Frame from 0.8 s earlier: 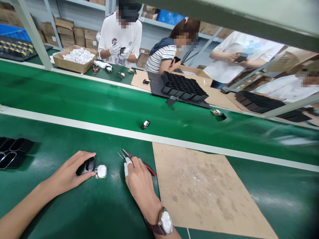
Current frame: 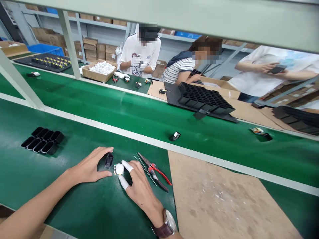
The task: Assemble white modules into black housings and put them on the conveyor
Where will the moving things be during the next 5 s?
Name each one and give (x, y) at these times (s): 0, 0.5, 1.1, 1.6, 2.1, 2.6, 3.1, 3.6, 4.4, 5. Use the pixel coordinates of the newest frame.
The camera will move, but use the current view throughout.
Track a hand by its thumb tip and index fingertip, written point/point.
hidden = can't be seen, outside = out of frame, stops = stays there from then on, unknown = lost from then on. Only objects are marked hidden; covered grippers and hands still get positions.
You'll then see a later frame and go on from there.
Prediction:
white module: (119, 169) (122, 169) (120, 169) (119, 171) (117, 170) (116, 171) (117, 166) (116, 163) (119, 164) (121, 166)
black housing: (107, 161) (112, 166) (113, 168) (115, 171) (110, 172) (108, 170) (114, 165) (114, 163) (118, 165) (120, 166)
metal tweezers: (145, 170) (145, 170) (145, 170) (145, 170) (145, 170) (145, 170) (138, 160) (127, 167) (127, 169) (130, 174)
left hand: (109, 172)/(114, 148) (114, 171)/(118, 152) (115, 173)/(120, 154) (115, 175)/(121, 158) (114, 177)/(119, 155) (112, 177)/(120, 156) (112, 172)/(119, 154) (111, 169)/(118, 151) (111, 169)/(119, 154) (115, 173)/(120, 154)
right hand: (125, 173)/(121, 160) (127, 177)/(126, 162) (124, 176)/(126, 160) (126, 179)/(122, 169) (119, 180)/(117, 170) (122, 178)/(116, 168) (141, 171)/(136, 167) (136, 175)/(129, 168) (134, 178)/(125, 170) (134, 180)/(129, 184)

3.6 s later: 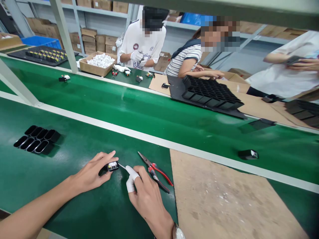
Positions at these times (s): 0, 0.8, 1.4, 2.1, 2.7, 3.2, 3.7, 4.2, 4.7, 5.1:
white module: (113, 165) (118, 169) (124, 172) (121, 173) (115, 176) (118, 181) (114, 173) (136, 149) (137, 118) (137, 118)
black housing: (109, 168) (114, 172) (119, 174) (117, 176) (109, 177) (112, 182) (117, 175) (137, 153) (137, 122) (137, 122)
metal tweezers: (125, 169) (125, 170) (128, 176) (131, 169) (143, 177) (143, 177) (129, 168) (129, 168) (129, 168) (126, 171)
left hand: (109, 169)/(115, 151) (109, 169)/(116, 154) (113, 173)/(117, 154) (111, 174)/(117, 160) (111, 178)/(115, 171) (112, 177)/(117, 171) (102, 150)/(98, 152) (112, 141)/(110, 133) (110, 126)/(108, 119) (119, 169)/(120, 166)
right hand: (134, 177)/(127, 169) (133, 179)/(123, 171) (133, 182)/(127, 186) (140, 177)/(133, 173) (122, 178)/(116, 170) (123, 179)/(118, 169) (132, 171)/(130, 163) (135, 176)/(131, 170) (134, 175)/(132, 173) (132, 175)/(126, 172)

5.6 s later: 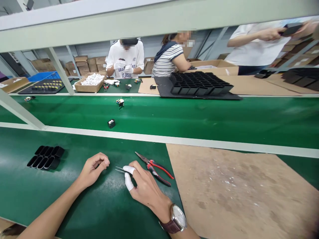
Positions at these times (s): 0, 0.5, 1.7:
metal tweezers: (124, 171) (120, 171) (131, 163)
left hand: (108, 160)/(108, 165) (115, 172)/(118, 169) (107, 161)/(110, 162)
right hand: (130, 173)/(124, 168) (128, 175)/(123, 173) (141, 169)/(134, 169)

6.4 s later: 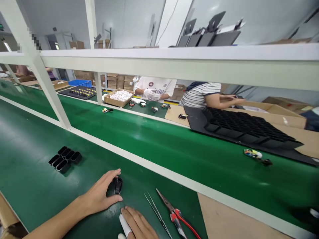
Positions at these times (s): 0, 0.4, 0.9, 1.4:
left hand: (119, 197)/(120, 169) (119, 193)/(122, 173) (119, 190)/(124, 177) (113, 171)/(114, 166)
right hand: (127, 226)/(119, 214) (121, 231)/(121, 223) (125, 228)/(123, 209) (124, 225)/(122, 213)

